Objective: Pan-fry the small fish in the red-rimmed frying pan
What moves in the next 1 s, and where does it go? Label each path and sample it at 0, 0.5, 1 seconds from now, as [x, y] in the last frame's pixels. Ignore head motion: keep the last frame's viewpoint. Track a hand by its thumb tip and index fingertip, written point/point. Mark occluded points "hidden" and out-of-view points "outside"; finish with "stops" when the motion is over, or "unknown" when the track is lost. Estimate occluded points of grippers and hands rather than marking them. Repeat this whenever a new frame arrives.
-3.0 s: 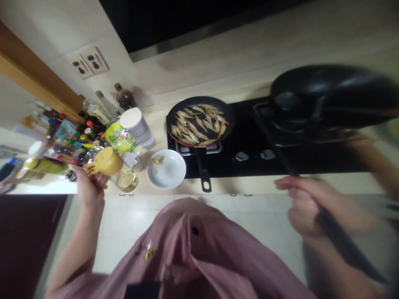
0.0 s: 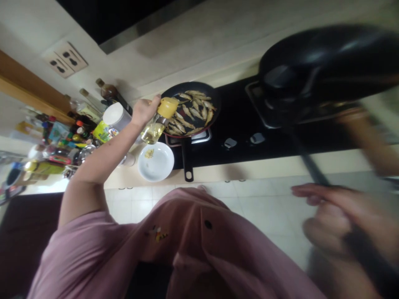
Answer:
glass oil bottle with yellow lid: [159, 121] [155, 104] [145, 106]
left hand: [157, 94]/[153, 110] [150, 75]/[150, 92] [137, 81]/[137, 93]
right hand: [314, 202]/[293, 192] [320, 203]/[295, 192] [316, 192]/[295, 190]

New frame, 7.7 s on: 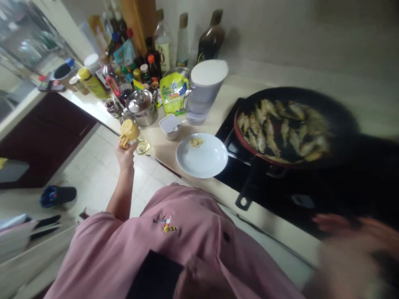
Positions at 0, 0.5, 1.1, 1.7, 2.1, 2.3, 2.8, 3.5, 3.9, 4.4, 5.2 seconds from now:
pair of black chopsticks: [382, 214] [370, 199] [319, 160] [324, 150] [344, 194] [356, 194] [337, 188] [359, 191] [347, 183] [336, 186] [340, 191]
glass oil bottle with yellow lid: [135, 137] [145, 124] [148, 121] stops
left hand: [137, 143]/[129, 147] [148, 130]/[140, 133] [141, 145]/[139, 145] [179, 149]/[172, 156] stops

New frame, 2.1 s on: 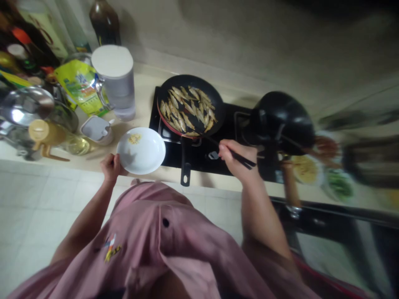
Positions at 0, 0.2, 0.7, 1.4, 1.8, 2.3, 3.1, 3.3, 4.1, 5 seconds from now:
pair of black chopsticks: [226, 150] [230, 149] [222, 148] [230, 145] [225, 142] [222, 147] [224, 150] [213, 150] [227, 139] [200, 127]
right hand: [222, 145]/[218, 145] [225, 144]/[220, 144] [217, 144]/[212, 143] [226, 140]/[221, 141] [219, 138]/[215, 138] [215, 143]/[211, 141] [217, 146]/[212, 145] [210, 148]/[204, 146] [217, 136]/[211, 137] [197, 128]/[193, 130]

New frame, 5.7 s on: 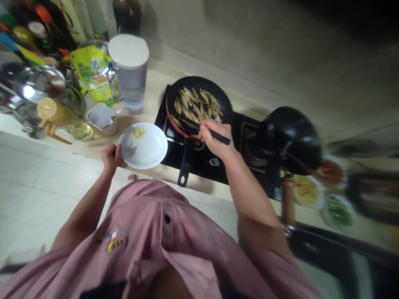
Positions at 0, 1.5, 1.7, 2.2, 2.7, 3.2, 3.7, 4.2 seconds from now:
pair of black chopsticks: [203, 129] [204, 126] [201, 127] [211, 115] [214, 118] [209, 117] [215, 110] [217, 108]
right hand: [202, 127]/[197, 129] [200, 125]/[195, 124] [201, 125]/[197, 127] [209, 115]/[205, 118] [213, 112]/[208, 118] [209, 115]/[204, 120] [211, 104]/[207, 109] [216, 104]/[213, 109]

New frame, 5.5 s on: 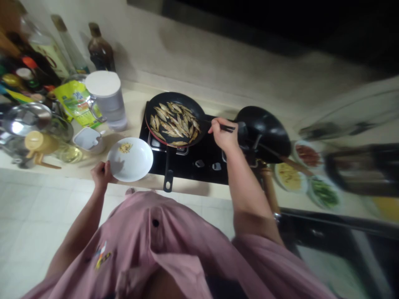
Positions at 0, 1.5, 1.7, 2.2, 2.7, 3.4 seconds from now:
pair of black chopsticks: [213, 125] [228, 135] [225, 133] [223, 132] [217, 129] [216, 131]
right hand: [213, 121]/[209, 129] [232, 127]/[227, 132] [228, 123]/[223, 131] [222, 123]/[218, 130] [220, 118]/[217, 126] [220, 122]/[215, 129]

